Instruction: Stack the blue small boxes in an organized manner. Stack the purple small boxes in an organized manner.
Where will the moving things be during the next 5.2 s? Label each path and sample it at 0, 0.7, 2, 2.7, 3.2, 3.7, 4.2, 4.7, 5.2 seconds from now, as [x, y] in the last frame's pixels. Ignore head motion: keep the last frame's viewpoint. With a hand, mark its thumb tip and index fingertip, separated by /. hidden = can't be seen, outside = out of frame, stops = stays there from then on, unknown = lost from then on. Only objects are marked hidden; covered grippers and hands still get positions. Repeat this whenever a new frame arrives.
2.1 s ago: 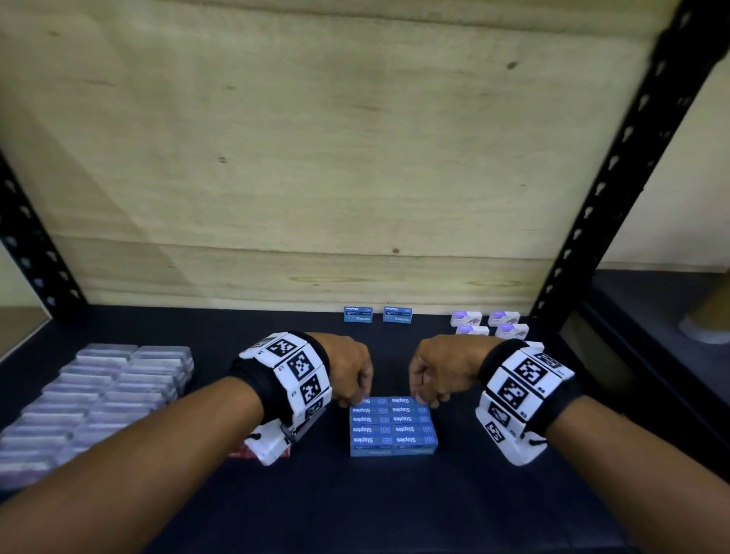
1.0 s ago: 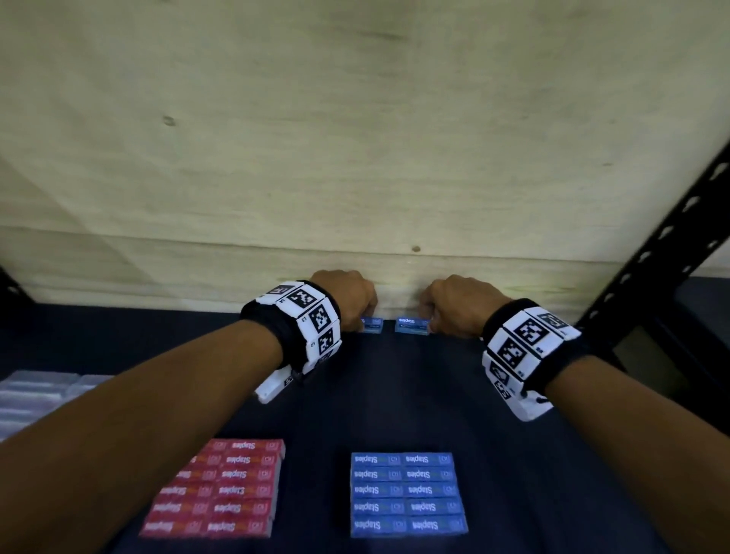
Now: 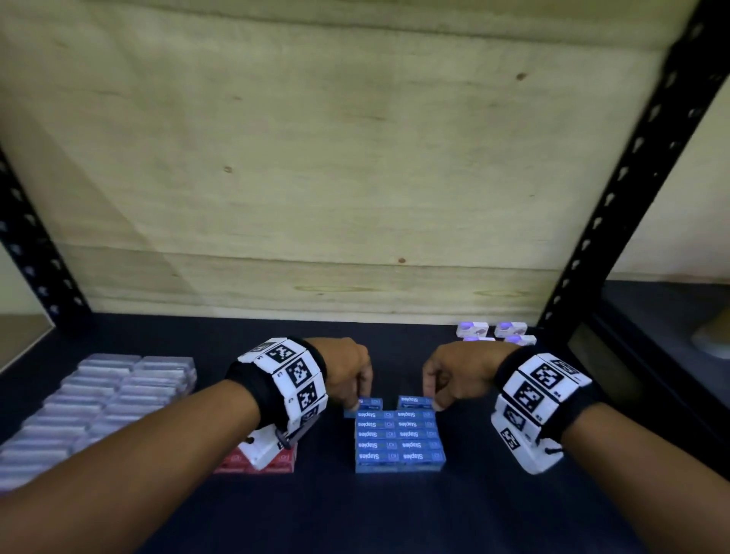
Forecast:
small purple and white box: [483, 361] [483, 361] [483, 361] [494, 362] [497, 418] [513, 449] stops
small purple and white box: hidden hidden hidden [529, 363] [534, 423] [551, 449] stops
left hand: [356, 406]/[364, 403] [358, 402]/[377, 402] [415, 373]/[413, 364] [473, 360]/[475, 352] [486, 426]/[483, 404] [499, 456]/[491, 433] [508, 459]/[492, 436] [496, 354]/[485, 340] [474, 335]/[473, 330]
right hand: [434, 408]/[428, 403] [438, 408]/[424, 406] [503, 361]/[489, 352] [544, 365]/[540, 357] [544, 424]/[538, 414] [560, 453]/[553, 443] [558, 455]/[549, 441] [544, 356]/[539, 345] [535, 346]/[524, 336]

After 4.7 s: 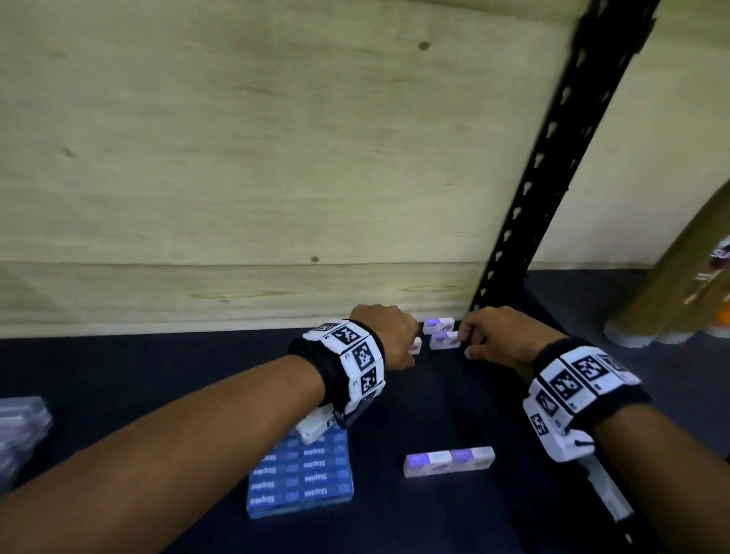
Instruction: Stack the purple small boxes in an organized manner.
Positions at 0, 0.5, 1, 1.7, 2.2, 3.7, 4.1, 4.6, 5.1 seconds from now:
small purple and white box: [414, 345] [407, 346] [407, 363] [410, 439] [417, 447] [436, 444] [426, 446] stops
small purple and white box: [445, 340] [446, 341] [458, 364] [478, 438] [479, 439] [467, 442] stops
small purple and white box: [401, 329] [401, 329] [401, 329] [401, 329] [401, 329] [401, 329] [401, 329] [404, 327] [403, 348]
small purple and white box: [438, 326] [438, 326] [438, 326] [438, 326] [438, 326] [438, 326] [438, 326] [438, 325] [445, 346]
left hand: [416, 358]/[407, 342] [398, 336]/[398, 330] [396, 352]/[394, 350] [398, 430]/[400, 415] [398, 477]/[403, 438] [433, 474]/[424, 443] [437, 420]/[414, 390] [394, 326]/[391, 313] [390, 346]/[392, 337]
right hand: [466, 355]/[461, 343] [461, 343]/[450, 332] [476, 365]/[467, 358] [501, 449]/[491, 435] [499, 466]/[475, 427] [479, 471]/[454, 446] [485, 395]/[465, 367] [454, 325]/[444, 310] [458, 349]/[453, 345]

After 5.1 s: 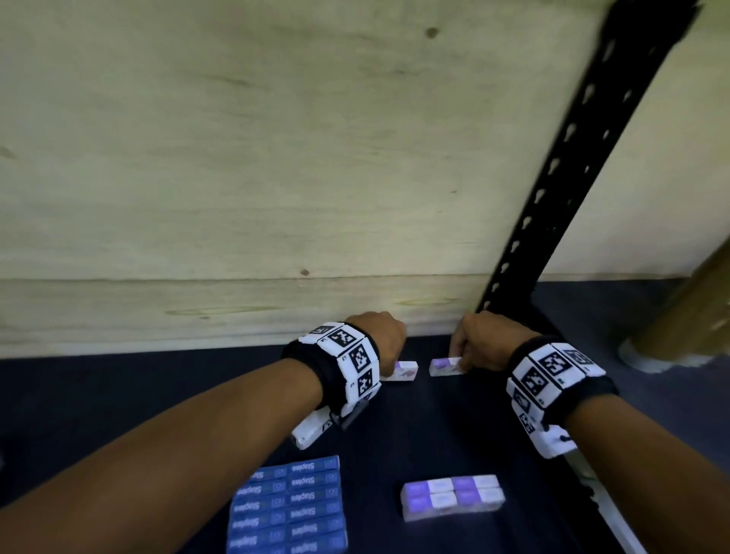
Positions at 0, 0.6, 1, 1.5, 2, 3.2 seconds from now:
small purple and white box: [401, 370] [410, 468] [415, 480] [422, 481] [440, 482] [441, 483]
small purple and white box: [447, 367] [477, 467] [483, 478] [487, 481] [470, 478] [472, 480]
left hand: [387, 368]/[389, 357] [390, 462]/[391, 445] [390, 488]/[389, 467] [404, 545]/[401, 479] [421, 540]/[419, 482] [434, 531]/[420, 480]
right hand: [461, 370]/[456, 365] [491, 466]/[482, 454] [499, 481]/[491, 469] [506, 535]/[473, 467] [486, 528]/[453, 469] [476, 530]/[464, 474]

